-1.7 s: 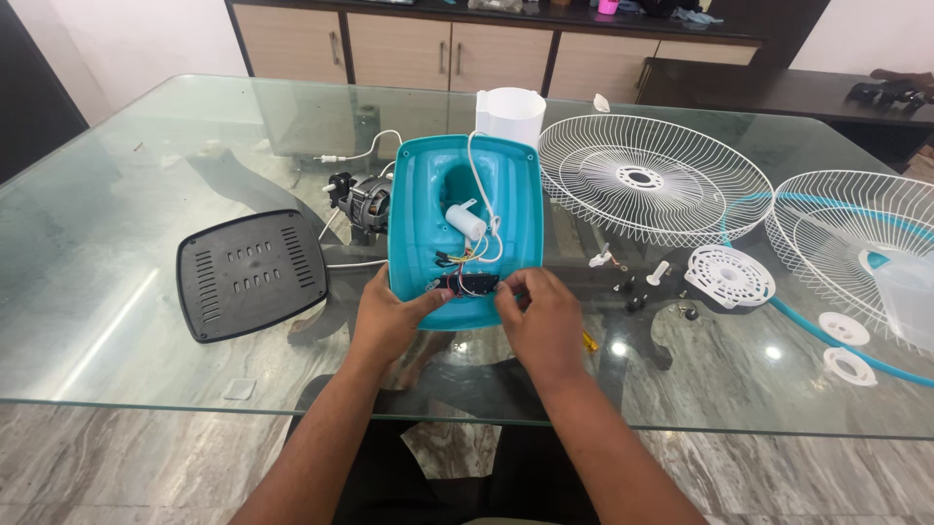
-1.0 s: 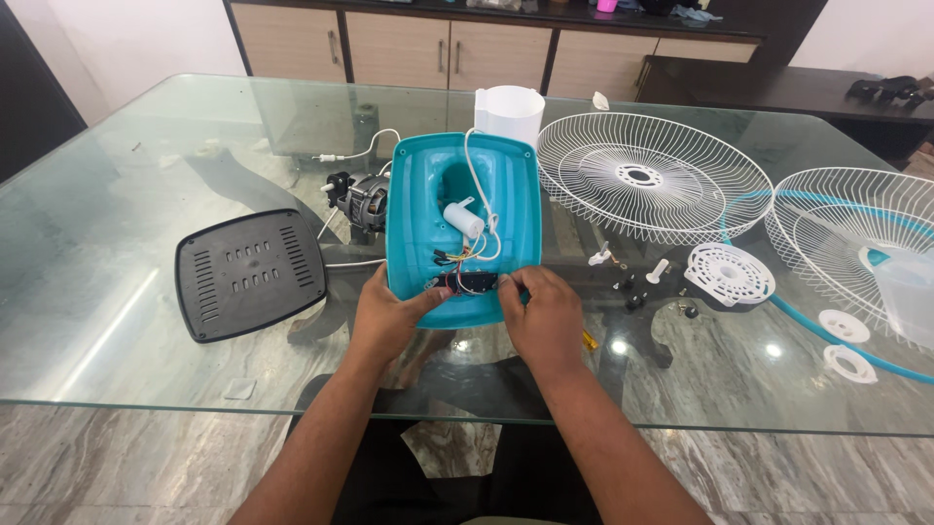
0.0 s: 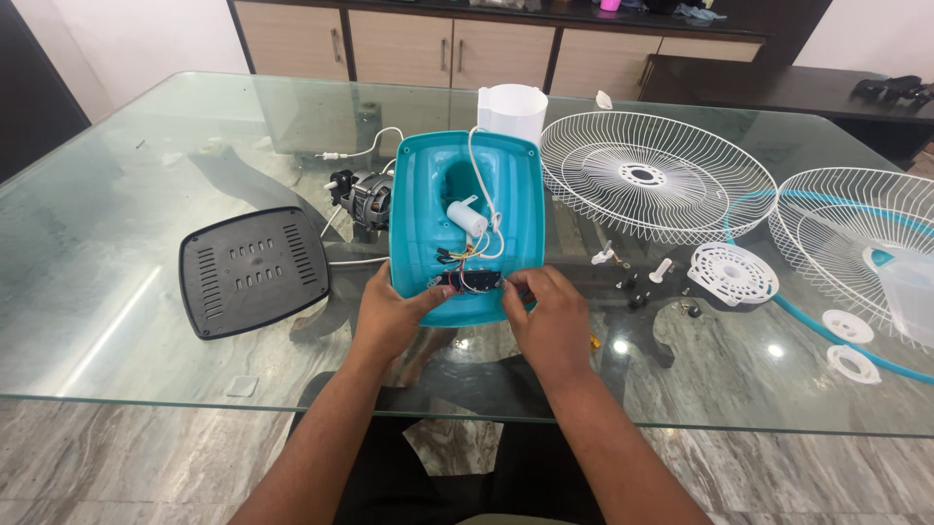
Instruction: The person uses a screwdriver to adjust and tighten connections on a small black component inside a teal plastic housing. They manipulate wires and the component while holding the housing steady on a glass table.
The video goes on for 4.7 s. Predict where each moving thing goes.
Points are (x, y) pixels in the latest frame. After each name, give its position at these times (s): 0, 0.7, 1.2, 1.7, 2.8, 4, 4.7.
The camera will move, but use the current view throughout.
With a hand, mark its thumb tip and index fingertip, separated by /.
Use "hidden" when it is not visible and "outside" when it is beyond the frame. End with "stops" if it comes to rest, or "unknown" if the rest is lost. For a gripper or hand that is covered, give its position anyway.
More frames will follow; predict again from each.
right hand: (504, 286)/(511, 282) (501, 284)/(510, 275) (497, 279)/(510, 287) (500, 288)/(510, 281) (477, 360)/(482, 352) (499, 285)/(510, 282) (499, 279)/(516, 292)

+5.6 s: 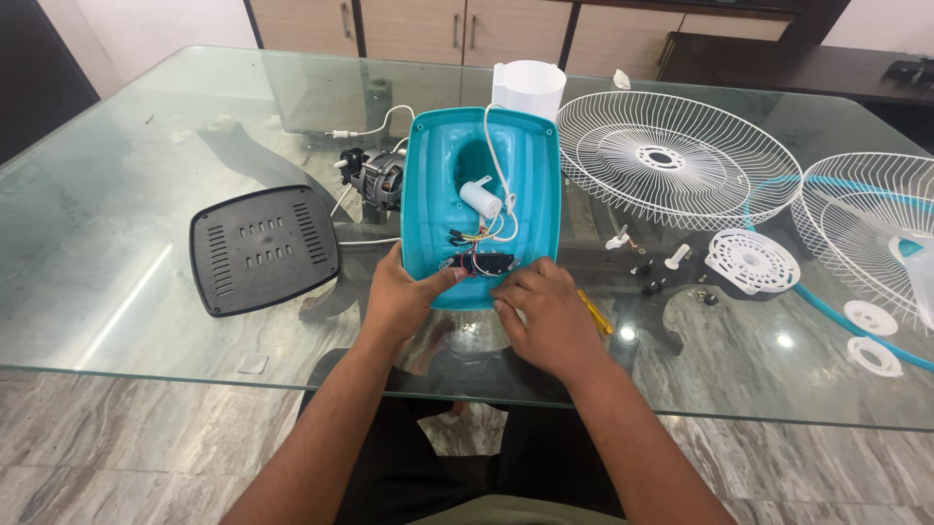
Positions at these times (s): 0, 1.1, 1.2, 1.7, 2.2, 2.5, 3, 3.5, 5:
yellow-handled screwdriver: (591, 309) (591, 309) (591, 309) (591, 309) (591, 309) (591, 309) (591, 309) (591, 309) (516, 287)
right hand: (499, 308)/(493, 296) (457, 280)/(460, 265) (454, 276)/(457, 262) (453, 275)/(453, 263) (449, 274)/(454, 266) (447, 272)/(456, 269) (451, 279)/(455, 270) (452, 274)/(456, 261) (542, 307)/(545, 299)

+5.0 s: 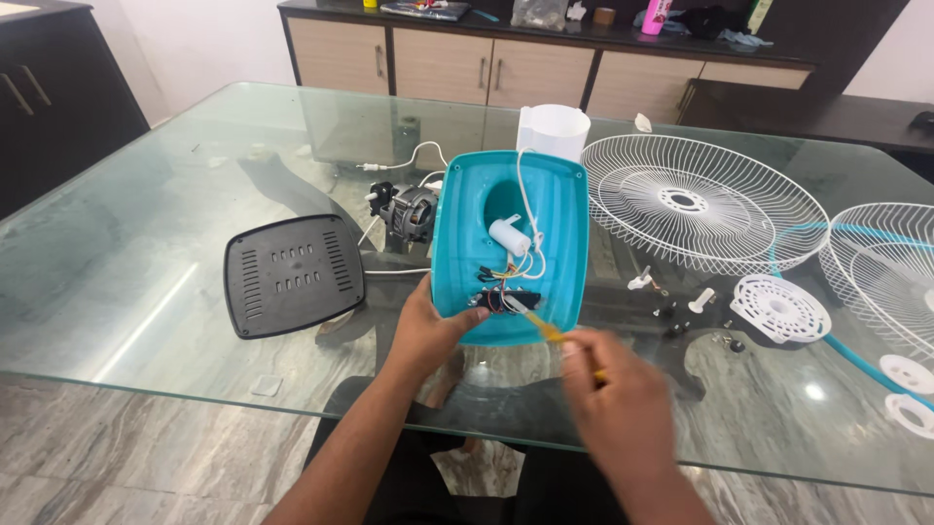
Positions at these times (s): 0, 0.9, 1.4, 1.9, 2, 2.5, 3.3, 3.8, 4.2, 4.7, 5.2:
yellow-handled screwdriver: (558, 338) (523, 337) (510, 321) (509, 320) (509, 315) (516, 321) (517, 317) (519, 314) (512, 315) (505, 309) (492, 312)
right hand: (570, 349)/(572, 340) (509, 337)/(520, 328) (501, 321)/(519, 329) (504, 334)/(516, 314) (505, 329)/(518, 314) (503, 333)/(530, 308) (502, 325)/(526, 297) (509, 320)/(535, 328) (516, 330)/(529, 312) (509, 306)/(538, 338) (503, 332)/(503, 314)

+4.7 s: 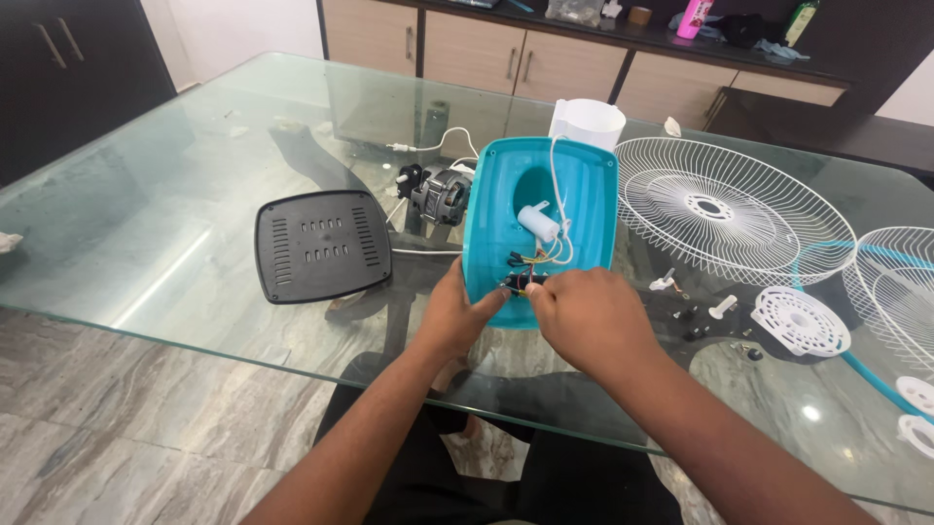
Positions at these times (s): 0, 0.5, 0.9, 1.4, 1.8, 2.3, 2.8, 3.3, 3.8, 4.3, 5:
right hand: (533, 290)/(558, 324) (527, 314)/(528, 297) (517, 287)/(542, 293) (538, 305)/(540, 295) (522, 297)/(547, 312) (526, 306)/(533, 293) (516, 294)/(541, 309) (540, 308)/(540, 295) (518, 293)/(540, 299) (543, 314)/(533, 298) (526, 312)/(530, 295)

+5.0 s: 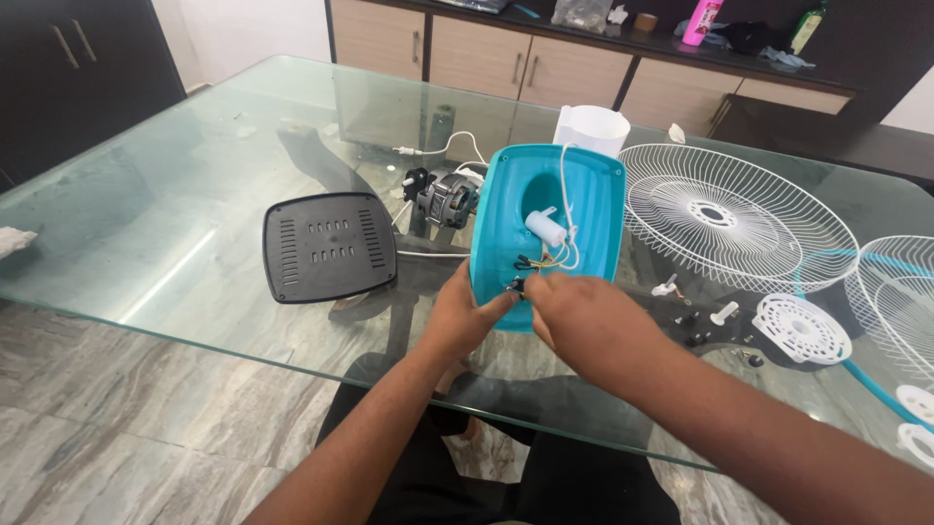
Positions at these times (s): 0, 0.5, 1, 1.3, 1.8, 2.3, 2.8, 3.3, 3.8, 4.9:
right hand: (535, 317)/(539, 300) (531, 315)/(546, 307) (545, 319)/(548, 299) (570, 328)/(551, 296) (557, 322)/(554, 312) (537, 298)/(559, 323) (544, 315)/(536, 300) (527, 295)/(544, 310) (541, 319)/(538, 303) (523, 309)/(545, 309)

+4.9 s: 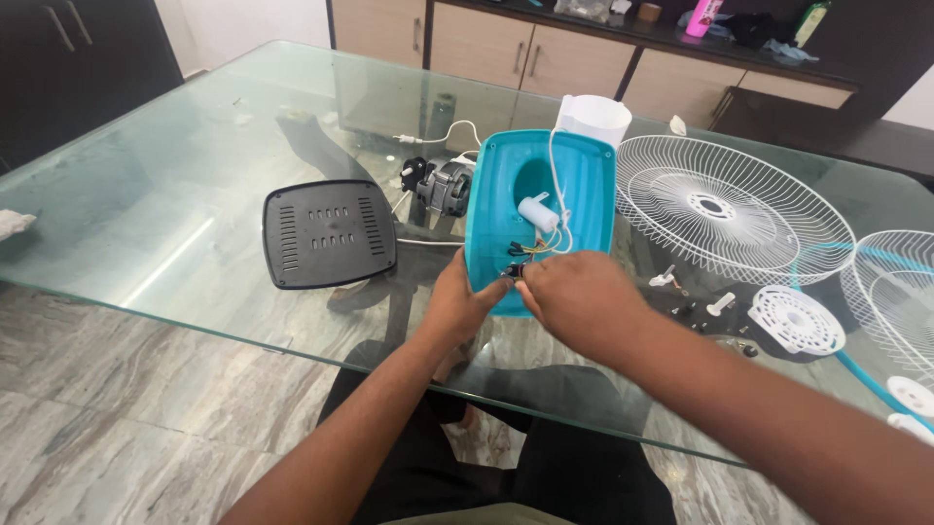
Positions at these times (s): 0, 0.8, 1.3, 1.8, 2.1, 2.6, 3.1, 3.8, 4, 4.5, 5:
right hand: (517, 292)/(540, 292) (542, 300)/(535, 291) (532, 281)/(543, 286) (532, 301)/(532, 280) (548, 298)/(544, 285) (536, 273)/(548, 306) (538, 307)/(536, 283) (524, 291)/(547, 296) (526, 280)/(543, 293) (552, 307)/(539, 290) (543, 302)/(543, 291)

